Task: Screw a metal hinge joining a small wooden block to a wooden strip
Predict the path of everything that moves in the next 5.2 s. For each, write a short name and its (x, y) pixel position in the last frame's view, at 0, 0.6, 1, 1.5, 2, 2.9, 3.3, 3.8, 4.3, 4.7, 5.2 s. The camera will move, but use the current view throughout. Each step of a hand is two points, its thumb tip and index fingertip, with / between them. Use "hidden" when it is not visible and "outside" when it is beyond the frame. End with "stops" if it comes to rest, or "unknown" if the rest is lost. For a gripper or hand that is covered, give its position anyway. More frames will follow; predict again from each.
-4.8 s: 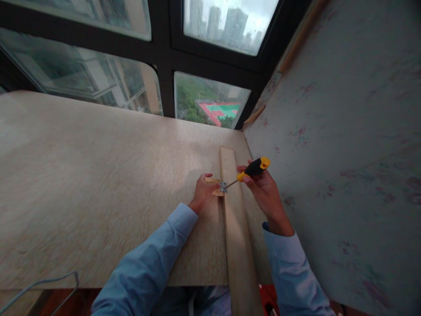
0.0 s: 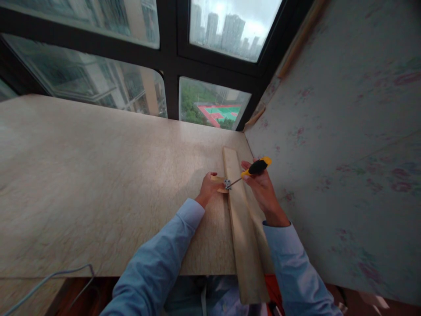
right hand: (245, 175)/(251, 162) (245, 176)/(251, 162) (244, 174)/(260, 158) (242, 175)/(259, 159) (241, 178)/(248, 169) (241, 174)/(251, 164) (239, 179)/(245, 165) (242, 175)/(249, 161) (241, 176)/(251, 159) (237, 171)/(249, 165) (241, 174)/(246, 163)

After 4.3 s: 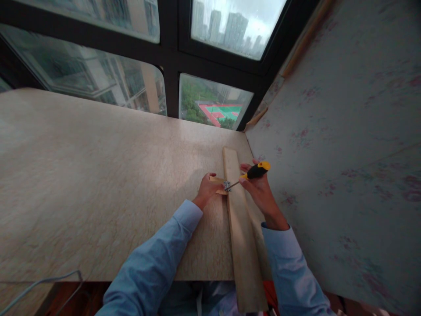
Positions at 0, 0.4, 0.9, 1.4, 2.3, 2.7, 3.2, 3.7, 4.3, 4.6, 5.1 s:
yellow and black screwdriver: (249, 176) (249, 174) (246, 175) (247, 175) (248, 175) (249, 177) (250, 178) (249, 179) (249, 178) (248, 176) (264, 173)
right hand: (241, 178)/(252, 161) (238, 173)/(250, 167) (242, 177)/(247, 165) (241, 179)/(246, 165) (239, 175)/(252, 163) (238, 177)/(249, 168) (241, 177)/(251, 165) (242, 181)/(248, 171) (239, 180)/(245, 174) (241, 179)/(248, 166) (256, 171)/(262, 169)

